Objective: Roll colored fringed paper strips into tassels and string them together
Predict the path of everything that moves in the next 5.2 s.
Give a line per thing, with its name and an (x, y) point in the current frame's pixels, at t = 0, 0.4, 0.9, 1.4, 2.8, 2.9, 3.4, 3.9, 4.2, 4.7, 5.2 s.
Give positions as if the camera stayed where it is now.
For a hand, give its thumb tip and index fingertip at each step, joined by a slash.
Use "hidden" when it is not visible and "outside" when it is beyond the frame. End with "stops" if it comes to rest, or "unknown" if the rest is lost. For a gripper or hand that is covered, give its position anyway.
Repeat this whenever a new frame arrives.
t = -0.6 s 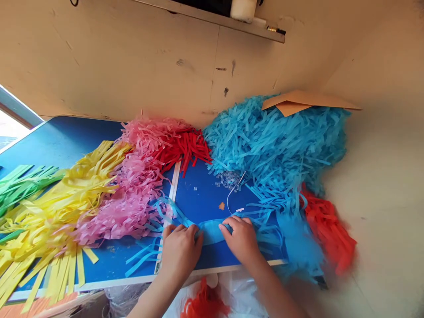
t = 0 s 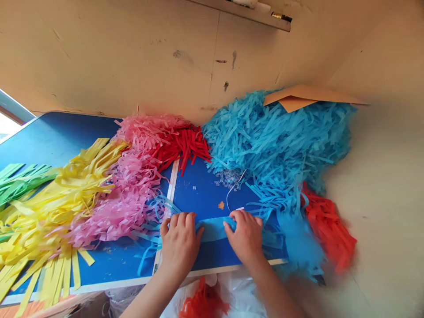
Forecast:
blue fringed paper strip: (213, 229) (214, 228) (215, 224) (215, 225) (215, 224) (215, 223) (215, 223) (216, 222) (215, 222) (215, 219) (215, 223)
left hand: (198, 223)/(197, 217) (204, 245)/(211, 235) (201, 228)/(203, 229) (204, 220)/(196, 228) (203, 226)/(200, 228) (203, 226)/(199, 228) (201, 221)/(196, 225) (209, 224)/(209, 229) (211, 226)/(210, 226) (209, 221)/(209, 223) (199, 227)/(202, 229)
right hand: (230, 219)/(230, 216) (232, 240)/(220, 234) (228, 229)/(225, 231) (227, 223)/(231, 228) (227, 225)/(232, 228) (227, 226)/(232, 227) (230, 220)/(233, 222) (224, 221)/(226, 227) (220, 219)/(223, 224) (222, 216)/(225, 221) (229, 221)/(227, 225)

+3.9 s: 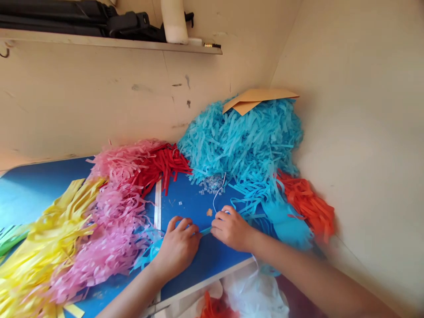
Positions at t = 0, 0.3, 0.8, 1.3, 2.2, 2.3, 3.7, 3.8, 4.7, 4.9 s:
blue fringed paper strip: (206, 231) (205, 231) (205, 228) (206, 232) (205, 234) (204, 235) outside outside (187, 317) outside
left hand: (199, 234)/(200, 239) (202, 236)/(201, 236) (200, 231)/(200, 233) (191, 240)/(195, 241) (191, 241)/(189, 247) (191, 241)/(189, 246) outside outside (194, 301)/(196, 305) (235, 299)/(236, 301)
right hand: (213, 227)/(217, 232) (209, 226)/(214, 230) (212, 223)/(216, 226) (218, 226)/(218, 230) (217, 223)/(217, 224) (214, 226)/(211, 227) outside outside (200, 271)/(197, 274) (241, 302)/(240, 292)

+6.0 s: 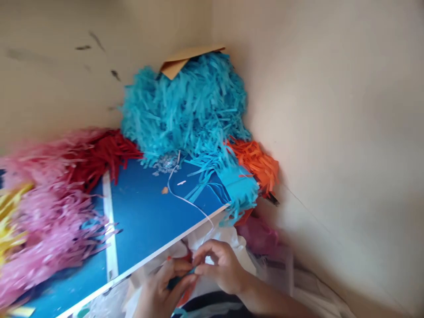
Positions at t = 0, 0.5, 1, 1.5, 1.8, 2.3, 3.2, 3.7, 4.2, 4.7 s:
blue fringed paper strip: (185, 276) (159, 288) (147, 298) (146, 310) (138, 304) (127, 304) (126, 297) (132, 313) (99, 285) (71, 290)
white string: (189, 202) (189, 202) (189, 202) (189, 202) (189, 202) (189, 202) (147, 221) (138, 242) (132, 235) (93, 244)
left hand: (192, 275)/(191, 272) (169, 280)/(168, 279) (151, 289)/(156, 290) (151, 292)/(152, 295) (139, 291)/(140, 288) (134, 288)/(134, 295) (129, 260)/(138, 259) (150, 270)/(157, 273) (98, 254)/(111, 248) (67, 252)/(90, 245)
right hand: (191, 274)/(193, 259) (178, 273)/(174, 275) (170, 278)/(164, 277) (157, 287)/(163, 289) (157, 273)/(156, 280) (150, 276)/(144, 288) (153, 229)/(154, 236) (139, 239)/(145, 247) (123, 215)/(135, 223) (92, 244)/(102, 256)

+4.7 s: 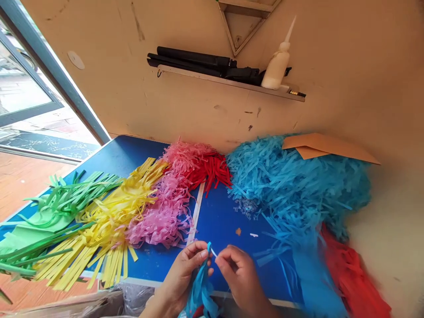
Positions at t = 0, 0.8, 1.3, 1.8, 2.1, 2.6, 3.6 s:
blue fringed paper strip: (201, 284) (213, 283) hidden hidden hidden hidden hidden
white string: (214, 254) (252, 258) (297, 268) hidden hidden hidden hidden
left hand: (210, 252)/(206, 248) (219, 276)/(222, 273) (218, 225)/(217, 230) (195, 170)/(193, 168) (191, 171)/(192, 171) (208, 167)/(208, 169) (203, 155)/(204, 156)
right hand: (218, 256)/(217, 270) (284, 228)/(276, 238) (345, 221)/(349, 216) (222, 201)/(218, 199) (201, 168)/(202, 165) (217, 164)/(217, 164) (213, 169)/(207, 165)

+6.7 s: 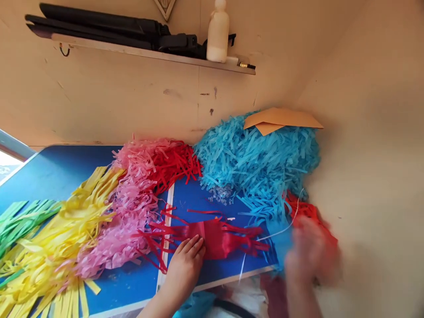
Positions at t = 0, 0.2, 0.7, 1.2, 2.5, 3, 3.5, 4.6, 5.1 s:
red fringed paper strip: (212, 237) (200, 234) (205, 231) (200, 230) (207, 236) (208, 233) (206, 232) (203, 230) (206, 227)
left hand: (200, 253)/(207, 248) (201, 254)/(209, 249) (199, 237)/(204, 235) (198, 252)/(205, 248) (194, 232)/(189, 239) (197, 247)/(201, 243) (200, 248)/(195, 246) (192, 228)/(190, 237) (192, 227)/(193, 226)
right hand: (272, 230)/(271, 215) (208, 240)/(207, 221) (188, 291)/(191, 253) (201, 266)/(194, 245) (219, 229)/(222, 232) (218, 228)/(215, 227) (224, 233)/(216, 234) (216, 222)/(218, 228) (223, 216)/(225, 216)

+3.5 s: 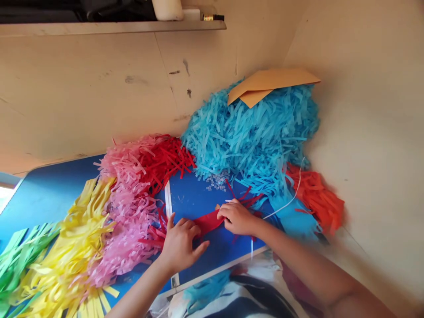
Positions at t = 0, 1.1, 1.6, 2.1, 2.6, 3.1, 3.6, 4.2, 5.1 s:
left hand: (204, 239)/(199, 238) (194, 222)/(193, 231) (193, 220)/(194, 220) (200, 228)/(201, 224) (196, 221)/(199, 223) (191, 223)/(191, 226) (191, 222)/(189, 229) (188, 227)/(190, 230) (190, 223)/(189, 231)
right hand: (227, 219)/(219, 222) (217, 210)/(221, 215) (223, 203)/(226, 202) (218, 220)/(217, 219) (212, 220)/(214, 218) (218, 213)/(223, 216) (220, 216)/(226, 218) (220, 217)/(220, 221) (219, 214)/(223, 219)

